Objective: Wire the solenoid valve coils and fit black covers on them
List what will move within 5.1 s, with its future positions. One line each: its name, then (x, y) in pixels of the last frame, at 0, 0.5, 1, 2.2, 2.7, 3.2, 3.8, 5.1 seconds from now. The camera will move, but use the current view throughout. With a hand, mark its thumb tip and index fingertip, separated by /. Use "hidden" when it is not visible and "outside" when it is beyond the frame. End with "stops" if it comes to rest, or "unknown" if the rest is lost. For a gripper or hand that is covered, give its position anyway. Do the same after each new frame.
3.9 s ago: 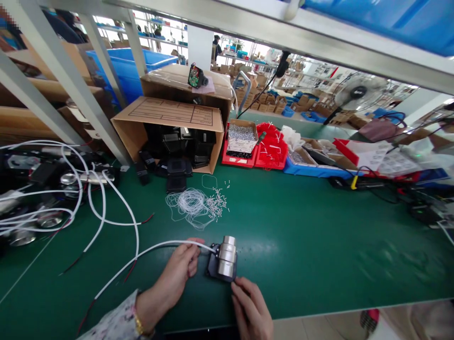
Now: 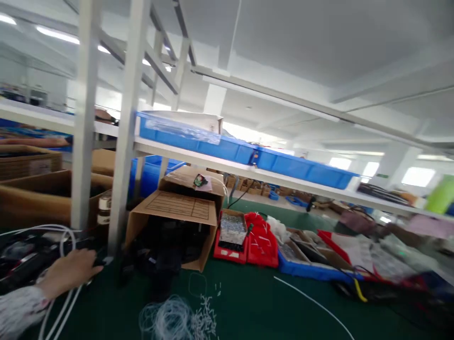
thin clear gasket ring: (197, 285) (197, 285) (197, 285) (191, 279) outside outside (231, 330) outside

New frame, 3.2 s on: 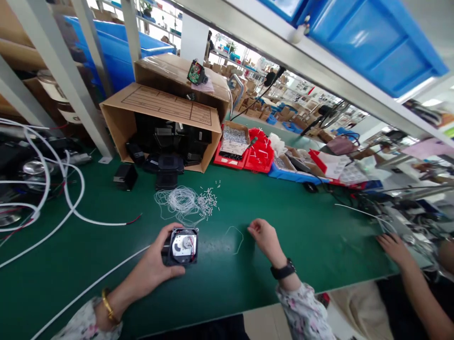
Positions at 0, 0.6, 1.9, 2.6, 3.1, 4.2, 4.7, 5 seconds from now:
solenoid valve with white cable: (182, 246) (198, 243) (199, 247) (198, 247) (199, 249) (200, 242) stops
thin clear gasket ring: (233, 240) (235, 210) (200, 237) (196, 240) (200, 240) (201, 242) (201, 241) (201, 238)
left hand: (183, 266)/(182, 228) (200, 272)/(198, 226) (195, 265)/(189, 222) (196, 268)/(189, 232) (195, 270)/(197, 231) (192, 236)/(197, 222) (192, 253)/(196, 218) (193, 253)/(194, 218)
right hand: (249, 228)/(250, 230) (243, 217)/(245, 222) (205, 228)/(203, 229) (195, 226)/(199, 231) (205, 229)/(206, 233) (213, 240)/(213, 227) (209, 254)/(212, 226) (214, 221)/(211, 210)

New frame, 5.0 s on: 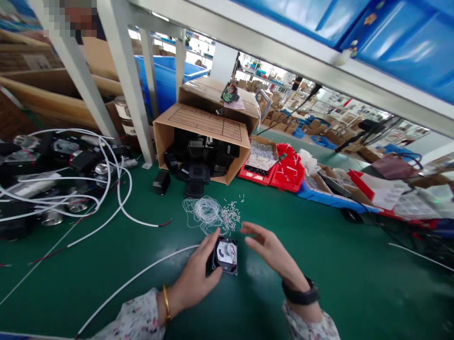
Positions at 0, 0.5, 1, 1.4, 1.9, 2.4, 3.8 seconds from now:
solenoid valve with white cable: (225, 255) (220, 260) (223, 251) (216, 254) (217, 263) (210, 278) (237, 285)
black plastic cover: (195, 189) (190, 183) (224, 190) (236, 255) (226, 262) (208, 287) hidden
left hand: (217, 268)/(220, 231) (212, 271)/(216, 236) (218, 271)/(215, 228) (222, 280)/(221, 233) (226, 287)/(225, 242) (208, 298)/(209, 262) (226, 226)/(229, 220)
right hand: (240, 238)/(237, 225) (181, 188)/(192, 176) (221, 190)/(227, 182) (239, 274)/(240, 246) (234, 274)/(227, 261) (209, 310)/(216, 275) (245, 225)/(245, 227)

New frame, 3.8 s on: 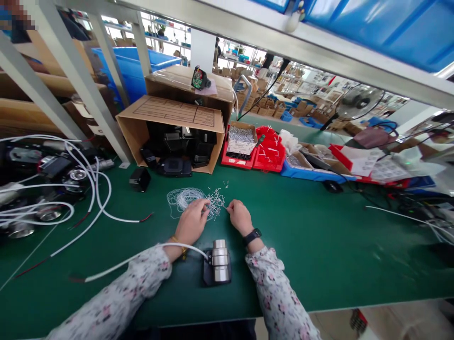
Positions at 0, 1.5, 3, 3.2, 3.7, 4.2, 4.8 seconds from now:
left hand: (206, 212)/(210, 206) (201, 252)/(213, 249) (197, 247)/(201, 249) (192, 286)/(194, 290) (205, 288)/(203, 292) (206, 286)/(204, 251) (208, 287)/(208, 251)
right hand: (229, 209)/(229, 211) (235, 232)/(230, 231) (225, 210)/(222, 207) (223, 208)/(222, 210) (244, 232)/(245, 237) (236, 287)/(235, 287) (236, 305)/(229, 285)

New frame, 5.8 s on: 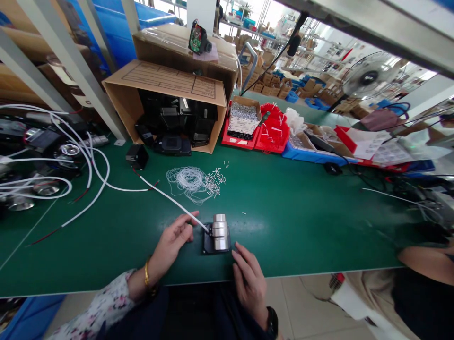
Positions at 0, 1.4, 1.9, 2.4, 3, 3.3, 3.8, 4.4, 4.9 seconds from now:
solenoid valve with white cable: hidden outside outside (46, 247) (165, 231) (165, 242) (175, 235) (174, 232) (172, 228)
thin clear gasket ring: hidden hidden hidden hidden hidden hidden (182, 180) (201, 152) (223, 229)
left hand: (192, 224)/(197, 211) outside (2, 223)/outside (59, 246)/(32, 228) (171, 241)/(165, 214) (179, 261)/(165, 221) (185, 258)/(171, 219) (180, 248)/(169, 215) (176, 239)/(166, 213)

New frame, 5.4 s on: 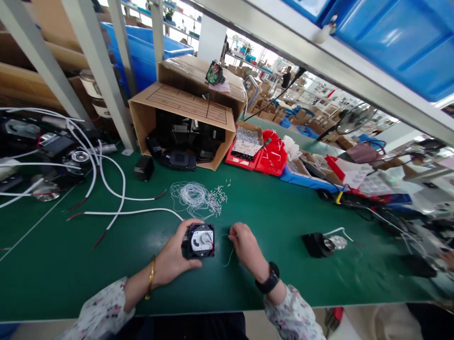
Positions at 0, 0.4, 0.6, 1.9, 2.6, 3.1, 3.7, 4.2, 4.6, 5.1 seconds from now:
thin clear gasket ring: (227, 250) (216, 234) (190, 291) (196, 240) (199, 239) stops
left hand: (201, 262)/(200, 224) (202, 266)/(201, 225) (203, 264)/(202, 224) (199, 264)/(187, 229) (198, 264)/(190, 222) (198, 263)/(195, 230) (197, 250)/(194, 222) (193, 226)/(198, 223) (191, 237)/(196, 218) (191, 230)/(198, 221)
right hand: (234, 236)/(232, 239) (228, 236)/(232, 243) (197, 258)/(197, 265) (198, 225)/(192, 229) (194, 223)/(203, 225) (208, 224)/(204, 227) (212, 225)/(206, 235) (214, 232)/(212, 220) (215, 241)/(214, 221) (215, 239)/(213, 223)

